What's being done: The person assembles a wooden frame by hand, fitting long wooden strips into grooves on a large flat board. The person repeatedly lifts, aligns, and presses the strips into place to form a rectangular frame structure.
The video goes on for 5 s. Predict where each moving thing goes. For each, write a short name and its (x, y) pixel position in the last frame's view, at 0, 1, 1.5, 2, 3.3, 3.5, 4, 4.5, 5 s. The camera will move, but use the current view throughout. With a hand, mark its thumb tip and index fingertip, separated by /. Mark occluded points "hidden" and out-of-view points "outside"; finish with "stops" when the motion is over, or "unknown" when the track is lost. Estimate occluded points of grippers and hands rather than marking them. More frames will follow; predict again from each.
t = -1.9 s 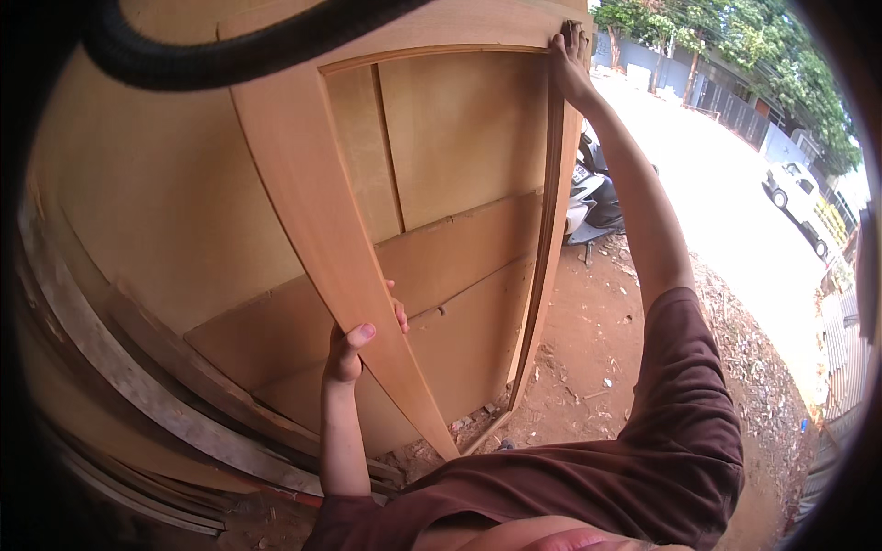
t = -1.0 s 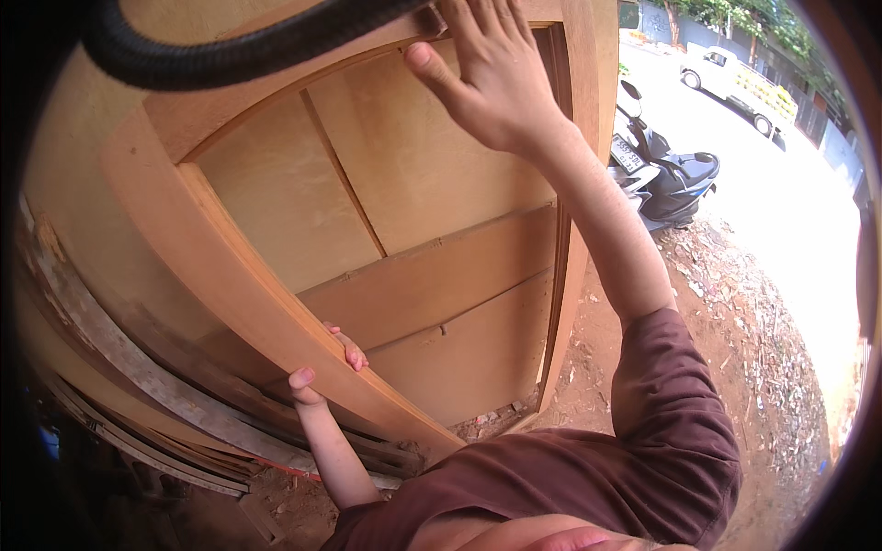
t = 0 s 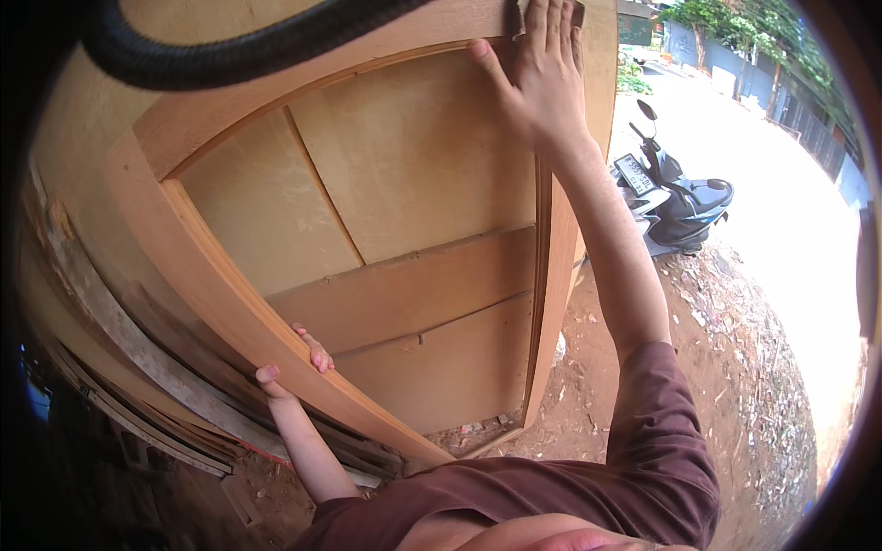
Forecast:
rectangular wooden frame: (227, 303) (217, 307) (242, 299) (282, 279) (310, 326) (300, 276) (294, 263) (293, 273) (301, 275)
piece of dark sandpaper: (549, 17) (554, 307) (579, 96) (228, 100) (174, 200) (169, 152) (204, 150) (175, 150) (171, 172)
left hand: (273, 372)/(302, 327) (266, 373)/(295, 330) (282, 369)/(314, 328) (299, 362)/(333, 321) (307, 356)/(337, 328) (306, 356)/(339, 320) stops
right hand: (478, 45)/outside (514, 309)/(566, 294) (534, 97)/(582, 70) (208, 146)/(223, 41) (178, 278)/(167, 181) (152, 220)/(168, 97) (195, 187)/(187, 88) (169, 167)/(134, 105) (153, 164)/(147, 89)

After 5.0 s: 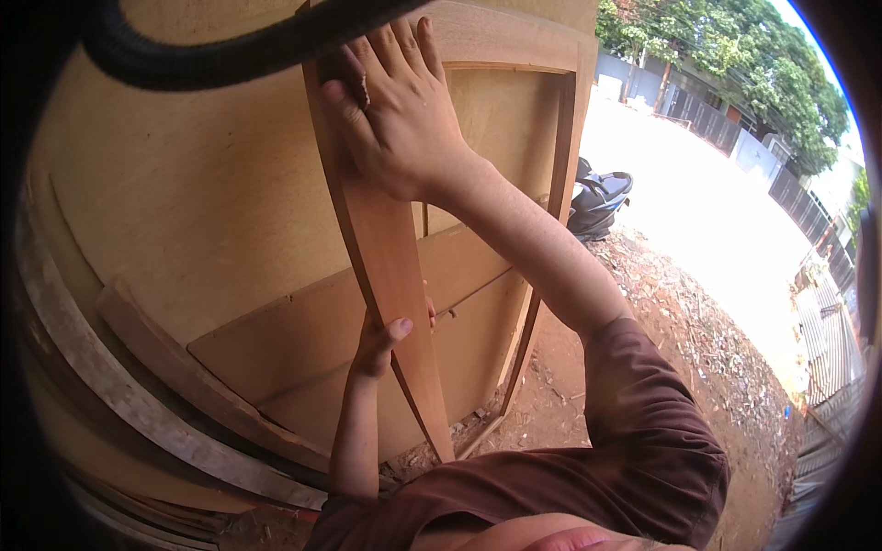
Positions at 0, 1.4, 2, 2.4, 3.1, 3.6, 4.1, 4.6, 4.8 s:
rectangular wooden frame: (386, 241) (323, 245) (319, 236) (334, 245) (327, 238) (354, 226) (377, 226) (393, 237) (396, 233)
piece of dark sandpaper: (361, 72) (569, 53) (591, 85) (563, 243) (559, 239) (524, 41) (389, 53) (309, 89) (365, 52)
left hand: (410, 321)/(421, 283) (390, 336)/(400, 293) (387, 321)/(397, 283) (378, 321)/(394, 281) (380, 317)/(395, 279) (390, 303)/(406, 270) (394, 287)/(412, 261) (340, 255)/(421, 265) (341, 254)/(418, 268)
right hand: (356, 48)/outside (559, 38)/(554, 28) (587, 77)/(592, 58) (559, 248)/(566, 234) (560, 231)/(565, 235) (514, 43)/(530, 15) (369, 74)/(371, 15) (313, 119)/(287, 62) (350, 80)/(349, 22)

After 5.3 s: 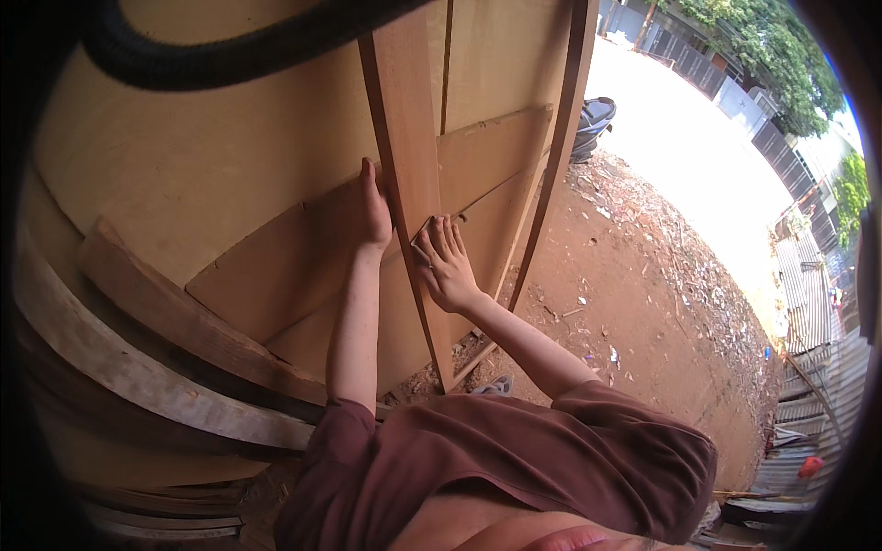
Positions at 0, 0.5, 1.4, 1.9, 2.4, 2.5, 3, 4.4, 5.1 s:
rectangular wooden frame: (411, 145) (399, 151) (411, 213) (400, 151) (369, 155) (349, 161) (285, 213) (312, 234) (304, 230)
piece of dark sandpaper: (433, 237) (414, 193) (339, 94) outside outside outside (568, 118) (552, 181) (548, 227)
left hand: (351, 146)/(405, 146) (332, 161)/(381, 138) (381, 233)/(439, 242) (385, 233)/(439, 244) (378, 240)/(427, 247) (372, 245)/(420, 249) (352, 268)/(387, 262) stops
right hand: (424, 268)/(423, 230) (403, 231)/(413, 190) (345, 128)/(319, 83) outside outside outside (556, 133)/(565, 114) (545, 191)/(555, 179) (546, 223)/(544, 227)

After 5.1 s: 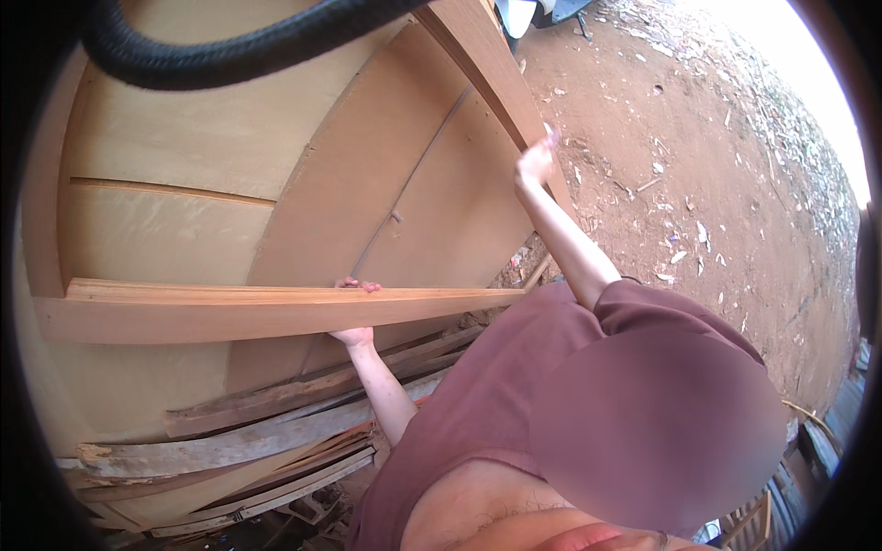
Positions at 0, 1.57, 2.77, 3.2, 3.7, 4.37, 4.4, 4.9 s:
rectangular wooden frame: (262, 311) (250, 272) (316, 192) (305, 164) (364, 187) (516, 208) (525, 201) (654, 296)
piece of dark sandpaper: (549, 139) outside (87, 274) (56, 295) (176, 350) (378, 386) (383, 382) (443, 389)
left hand: (319, 306)/(350, 283) (329, 298)/(363, 276) (344, 259)/(386, 246) (350, 252)/(389, 240) (365, 285)/(425, 252) (460, 297)/(503, 283) (467, 296)/(510, 278) (503, 311)/(551, 294)
right hand: (541, 138)/(546, 137) outside (93, 273)/(61, 279) (77, 302)/(49, 293) (93, 359)/(85, 359) (408, 401)/(366, 384) (412, 399)/(372, 382) (458, 413)/(448, 396)

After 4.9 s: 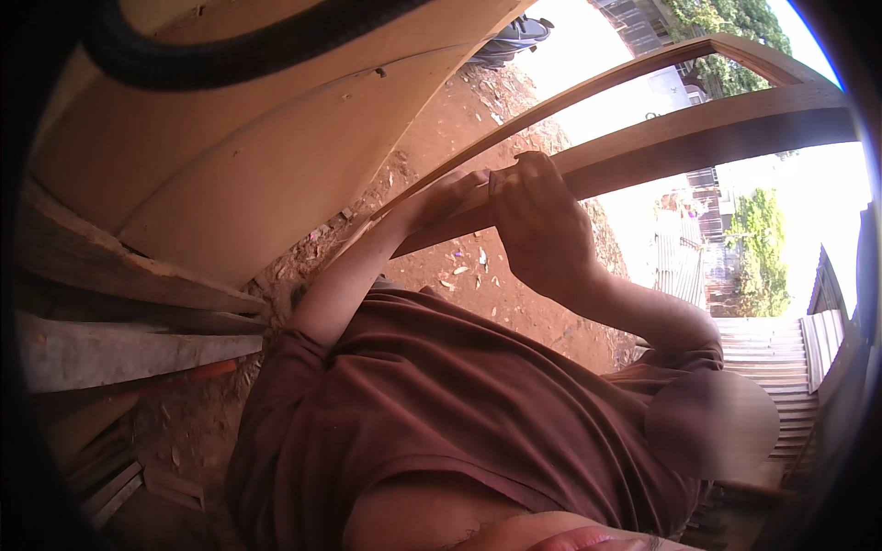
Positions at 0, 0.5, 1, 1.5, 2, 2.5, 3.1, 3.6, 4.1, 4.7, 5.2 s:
rectangular wooden frame: (613, 158) (612, 219) (624, 237) (586, 223) (596, 205) (636, 196) (631, 199) (652, 232) (647, 230) (619, 187) (544, 47)
piece of dark sandpaper: (513, 176) (713, 165) (747, 194) (705, 192) (715, 191) (785, 169) (758, 154) hidden (827, 141) (788, 70) (742, 39)
left hand: (484, 170)/(490, 186) (500, 200)/(494, 233) (509, 212)/(496, 243) (507, 224)/(501, 248) (495, 214)/(490, 240) (498, 205)/(498, 229) (490, 202)/(496, 225) (485, 221)/(492, 245) (485, 219)/(492, 243) (460, 203)/(467, 223) (433, 195)/(428, 207)
right hand: (515, 207)/(510, 187) (671, 193)/(676, 191) (705, 224)/(707, 213) (684, 247)/(685, 237) (676, 240)/(684, 220) (733, 202)/(755, 173) (735, 191)/(742, 152) unknown

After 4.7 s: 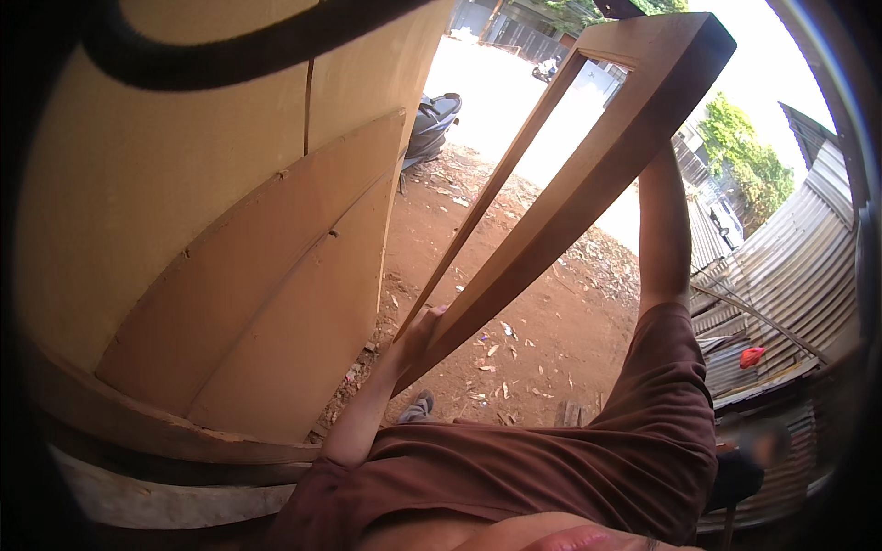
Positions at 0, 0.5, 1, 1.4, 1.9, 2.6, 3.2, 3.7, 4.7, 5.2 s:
rectangular wooden frame: (558, 220) (440, 145) (405, 135) (391, 145) (400, 152) (385, 138) (375, 144) (395, 180) (385, 204) hidden
piece of dark sandpaper: (617, 8) (576, 13) outside hidden hidden outside (552, 8) (501, 284) (516, 462) (519, 471)
left hand: (440, 307)/(456, 318) (416, 312)/(418, 321) (417, 303)/(412, 334) (410, 295)/(408, 336) (413, 314)/(401, 328) (412, 313)/(400, 331) (415, 309)/(405, 326) (398, 238)/(425, 215) outside unknown
right hand: (644, 67)/(644, 51) (575, 12)/outside outside outside outside outside (563, 17)/(554, 15) (513, 275)/(509, 280) (527, 460)/(523, 462) (530, 468)/(525, 471)

